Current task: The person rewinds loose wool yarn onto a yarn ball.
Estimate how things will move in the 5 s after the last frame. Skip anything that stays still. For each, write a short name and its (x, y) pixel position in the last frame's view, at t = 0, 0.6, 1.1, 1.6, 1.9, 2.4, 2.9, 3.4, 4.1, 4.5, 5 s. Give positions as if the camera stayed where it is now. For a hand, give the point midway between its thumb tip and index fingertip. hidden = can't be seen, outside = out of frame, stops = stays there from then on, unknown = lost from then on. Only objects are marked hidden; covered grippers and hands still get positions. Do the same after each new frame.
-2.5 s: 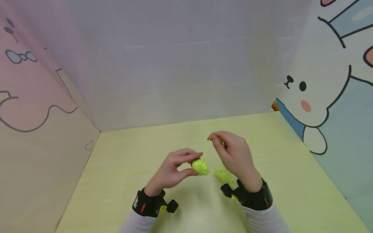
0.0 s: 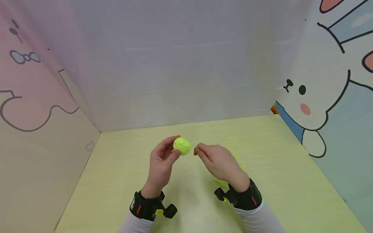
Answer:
neon yellow yarn ball: (182, 146) (176, 137) (186, 144) (200, 158) (197, 159) (180, 143) (172, 136) (189, 150) (194, 161) (179, 141) (173, 139)
loose neon yellow yarn: (235, 162) (232, 161) (236, 159) (224, 178) (222, 177) (231, 160) (230, 160) (232, 161) (221, 179) (231, 160) (230, 160)
left hand: (180, 144) (174, 137) (184, 143) (198, 157) (194, 158) (177, 142) (170, 136) (188, 149) (190, 158) (176, 141) (171, 139)
right hand: (195, 154) (185, 173) (191, 165) (202, 150) (200, 149) (186, 162) (184, 172) (197, 157) (196, 153) (185, 164) (186, 170)

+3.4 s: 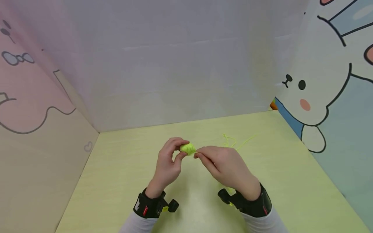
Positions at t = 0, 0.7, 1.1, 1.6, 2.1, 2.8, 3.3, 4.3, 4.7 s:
neon yellow yarn ball: (188, 149) (193, 160) (177, 140) (172, 138) (186, 149) (189, 157) (179, 141) (190, 158) (191, 171)
loose neon yellow yarn: (232, 159) (221, 178) (231, 159) (230, 159) (229, 160) (224, 171) (232, 157) (218, 169) (218, 173)
left hand: (187, 148) (189, 157) (175, 140) (169, 138) (186, 148) (187, 155) (175, 141) (188, 160) (188, 170)
right hand: (197, 157) (196, 152) (184, 164) (185, 170) (198, 153) (197, 148) (188, 160) (200, 150) (199, 145)

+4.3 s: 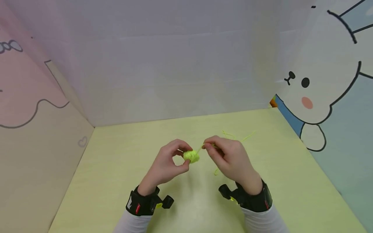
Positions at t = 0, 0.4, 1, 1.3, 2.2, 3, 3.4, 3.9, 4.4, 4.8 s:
neon yellow yarn ball: (191, 156) (193, 169) (178, 128) (181, 133) (194, 158) (183, 141) (180, 137) (188, 148) (193, 161) (186, 144)
loose neon yellow yarn: (221, 168) (221, 171) (232, 151) (232, 149) (220, 172) (233, 155) (232, 153) (227, 154) (220, 163) (231, 149)
left hand: (190, 157) (190, 168) (175, 127) (179, 132) (193, 157) (179, 140) (179, 137) (187, 147) (191, 158) (182, 142)
right hand: (204, 148) (201, 142) (192, 157) (197, 158) (202, 142) (189, 156) (193, 165) (197, 154) (196, 148) (191, 159)

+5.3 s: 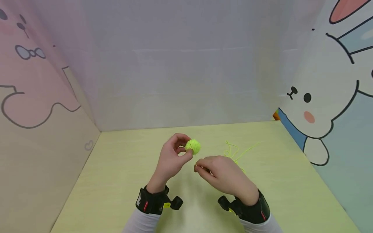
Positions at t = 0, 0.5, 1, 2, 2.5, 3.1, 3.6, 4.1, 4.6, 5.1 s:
neon yellow yarn ball: (193, 147) (194, 149) (199, 158) (186, 139) (190, 147) (192, 153) (181, 141) (185, 141) (195, 151) (200, 157)
loose neon yellow yarn: (235, 158) (234, 157) (224, 174) (237, 158) (225, 175) (225, 171) (236, 158) (237, 158) (227, 176) (226, 172)
left hand: (190, 146) (192, 149) (197, 157) (186, 138) (190, 147) (191, 151) (180, 139) (184, 141) (194, 150) (197, 158)
right hand: (196, 171) (198, 166) (200, 150) (194, 163) (201, 152) (198, 144) (193, 157) (197, 167) (203, 151) (199, 145)

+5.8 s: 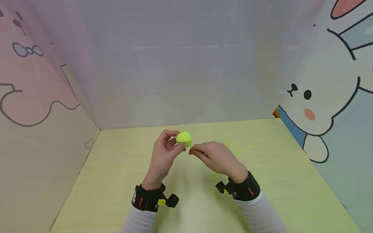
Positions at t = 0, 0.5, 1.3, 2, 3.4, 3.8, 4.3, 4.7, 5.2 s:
neon yellow yarn ball: (184, 139) (178, 134) (195, 154) (183, 140) (196, 150) (200, 157) (188, 143) (173, 130) (181, 136)
loose neon yellow yarn: (228, 162) (232, 159) (226, 174) (226, 170) (230, 172) (229, 161) (227, 168) (235, 156) (236, 156)
left hand: (182, 140) (177, 135) (193, 156) (181, 140) (194, 151) (197, 158) (185, 143) (171, 132) (180, 137)
right hand: (191, 155) (196, 164) (201, 144) (195, 154) (206, 146) (207, 132) (196, 145) (195, 167) (202, 170)

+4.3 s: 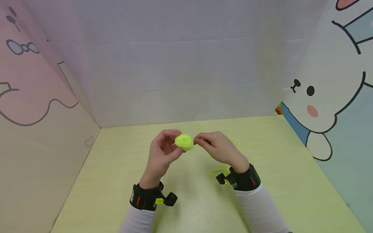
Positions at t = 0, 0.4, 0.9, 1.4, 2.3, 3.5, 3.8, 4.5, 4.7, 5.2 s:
neon yellow yarn ball: (184, 142) (170, 129) (179, 134) (193, 158) (173, 137) (176, 135) (182, 143) (192, 160) (189, 156) (175, 138)
loose neon yellow yarn: (225, 167) (233, 155) (233, 155) (225, 170) (232, 153) (229, 154) (229, 157) (225, 175) (226, 169) (230, 156)
left hand: (182, 142) (168, 131) (178, 136) (191, 158) (169, 137) (174, 136) (180, 144) (189, 160) (186, 155) (172, 138)
right hand: (194, 144) (192, 166) (198, 169) (202, 141) (202, 173) (185, 159) (191, 160) (193, 147) (191, 148) (189, 164)

